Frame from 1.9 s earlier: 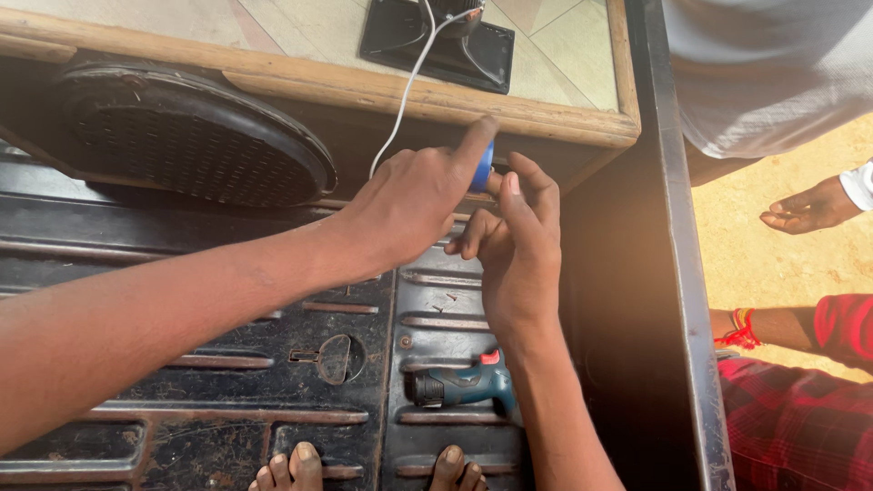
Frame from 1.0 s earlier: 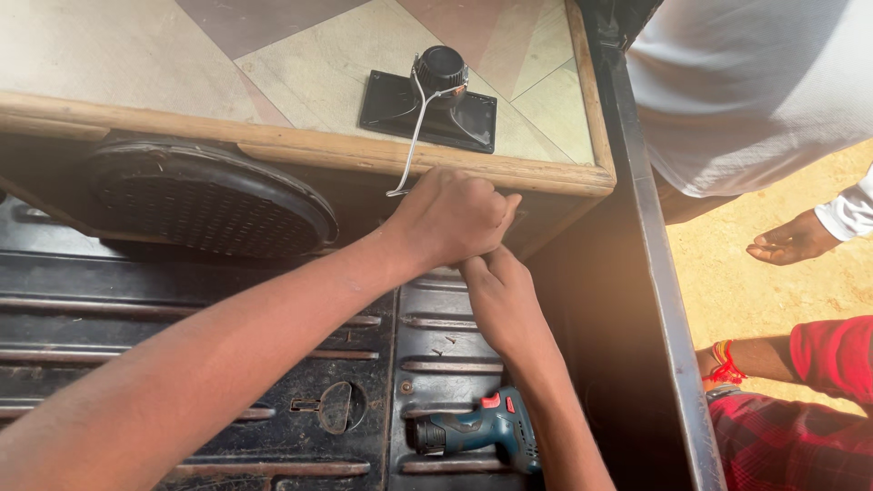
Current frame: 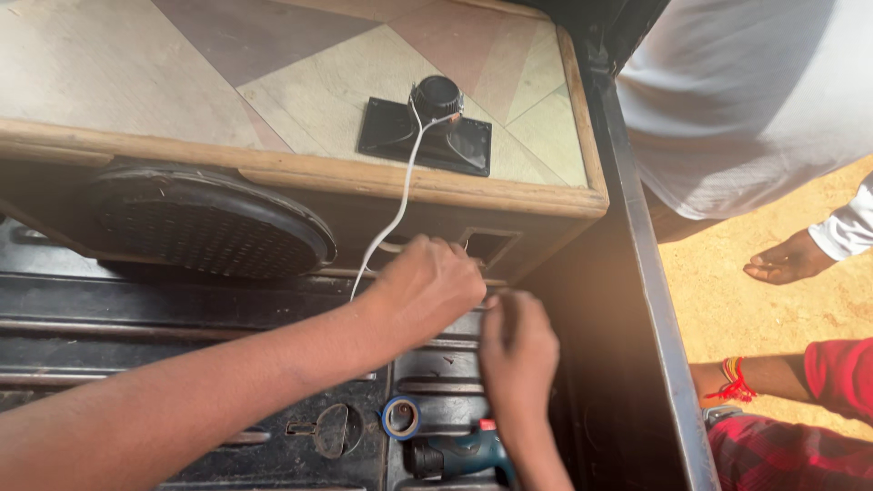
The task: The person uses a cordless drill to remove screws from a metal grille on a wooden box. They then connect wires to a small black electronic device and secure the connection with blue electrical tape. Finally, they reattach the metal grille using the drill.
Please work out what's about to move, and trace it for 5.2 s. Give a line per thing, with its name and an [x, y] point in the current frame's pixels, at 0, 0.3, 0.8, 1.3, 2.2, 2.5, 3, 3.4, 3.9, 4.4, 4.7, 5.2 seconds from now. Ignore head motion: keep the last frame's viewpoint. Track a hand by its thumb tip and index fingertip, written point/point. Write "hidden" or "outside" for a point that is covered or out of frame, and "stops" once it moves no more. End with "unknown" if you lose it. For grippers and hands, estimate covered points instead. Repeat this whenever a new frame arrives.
black horn tweeter: [428, 128] [428, 128] [542, 139] [519, 434] [509, 398] [479, 336] [482, 276] [487, 256] [486, 253] stops
white wire: [404, 202] [392, 208] [413, 210] [460, 364] [507, 315] [472, 274] hidden hidden hidden hidden hidden hidden
left hand: [450, 283]/[451, 265] [413, 310]/[481, 250] [420, 339]/[474, 289] [390, 387]/[390, 333] [473, 272]/[483, 255] [458, 325]/[445, 289] [440, 293]/[452, 273] [465, 264]/[447, 254] [464, 252]/[454, 245] [464, 245]/[456, 237] [477, 252]/[461, 233] [475, 241]/[464, 228]
right hand: [489, 304]/[494, 300] [476, 148]/[472, 81] [522, 171]/[537, 132] [518, 374]/[558, 402] [511, 343]/[516, 363] [488, 290]/[483, 314] [533, 302]/[505, 279] [505, 269]/[522, 263] [508, 261]/[518, 256] [511, 252]/[518, 255] [513, 252]/[524, 252] [458, 374]/[461, 361]

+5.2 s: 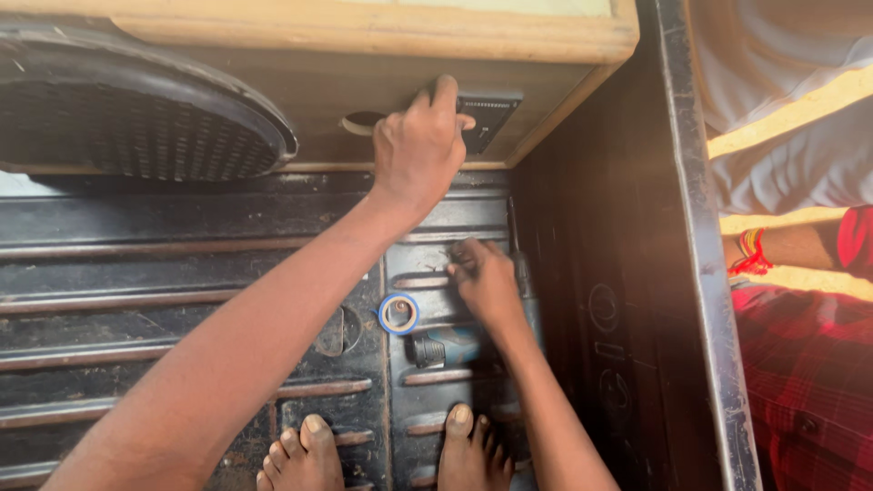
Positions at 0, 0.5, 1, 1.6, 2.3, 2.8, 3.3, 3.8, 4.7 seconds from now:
teal cordless drill: [467, 344] [467, 344] [467, 344] [467, 344] [467, 344] [546, 320] [580, 356] [566, 313] [554, 312]
small dark screw: hidden [524, 125] [517, 105] stops
left hand: [464, 111]/[449, 94] [466, 111]/[445, 103] [468, 110]/[446, 102] [467, 112]/[445, 102] [467, 113]/[448, 104] [462, 118]/[442, 103] [463, 119]/[436, 115] [472, 116]/[493, 122] [475, 113]/[500, 120]
right hand: [455, 265]/[457, 251] [520, 146]/[519, 147] [520, 114]/[517, 118] [524, 103]/[501, 114] [472, 333]/[476, 355] [489, 344]/[530, 333] [503, 357]/[515, 327] [486, 310]/[486, 300] [475, 299]/[480, 285]

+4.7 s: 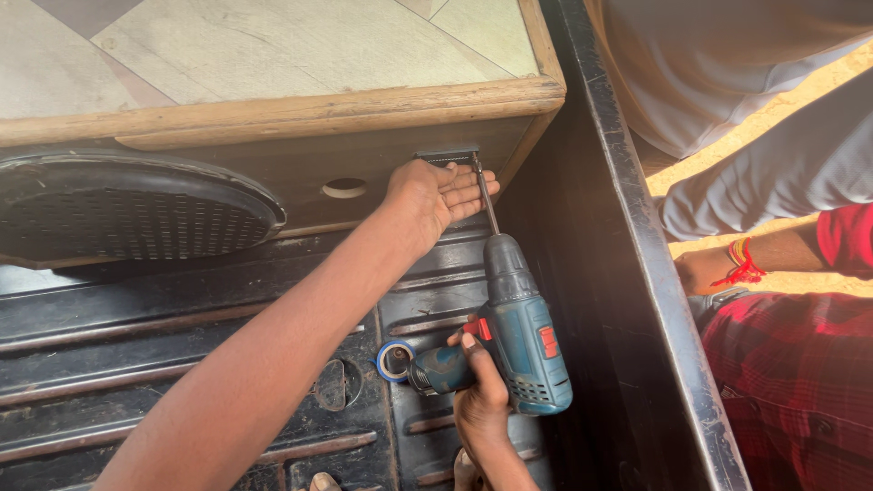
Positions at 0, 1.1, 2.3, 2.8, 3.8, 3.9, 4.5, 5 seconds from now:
teal cordless drill: [516, 345] [512, 342] [575, 434] [563, 425] [468, 362] [460, 360] [453, 352] [451, 353]
small dark screw: hidden hidden hidden [462, 256] [414, 220] [415, 217] [419, 210] [415, 207]
left hand: [447, 166]/[473, 169] [448, 166]/[470, 167] [486, 252]/[488, 244] [446, 253]/[457, 267] [422, 225]/[435, 229] [421, 224]/[435, 227] [424, 214]/[439, 222] [404, 257]/[417, 265]
right hand: [469, 340]/[474, 324] [469, 335]/[474, 318] [525, 441]/[533, 409] [516, 443]/[523, 420] [456, 359]/[451, 349] [453, 354]/[446, 346] [448, 348]/[436, 338] [434, 348]/[435, 340]

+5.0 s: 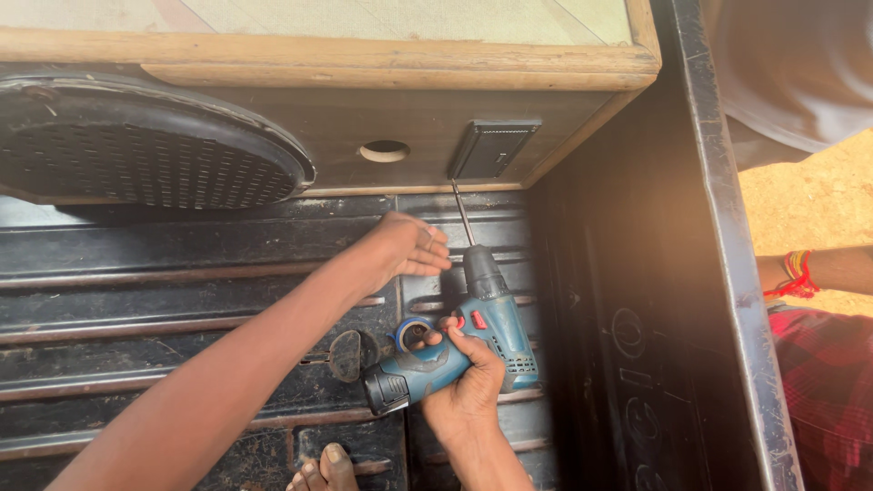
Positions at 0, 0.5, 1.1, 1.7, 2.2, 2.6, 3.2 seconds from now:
teal cordless drill: [480, 341] [487, 328] [466, 324] [593, 388] [590, 415] [589, 412] [566, 411]
left hand: [427, 230]/[439, 240] [459, 390]/[429, 343] [415, 402]/[398, 322] [371, 307]/[378, 299] [445, 283]/[458, 279] [457, 230]/[470, 238] [446, 212]/[462, 231]
right hand: [454, 329]/[455, 321] [446, 328]/[443, 322] [427, 317]/[422, 295] [540, 410]/[546, 356] [538, 437]/[552, 385] [523, 427]/[533, 391] [512, 422]/[527, 379]

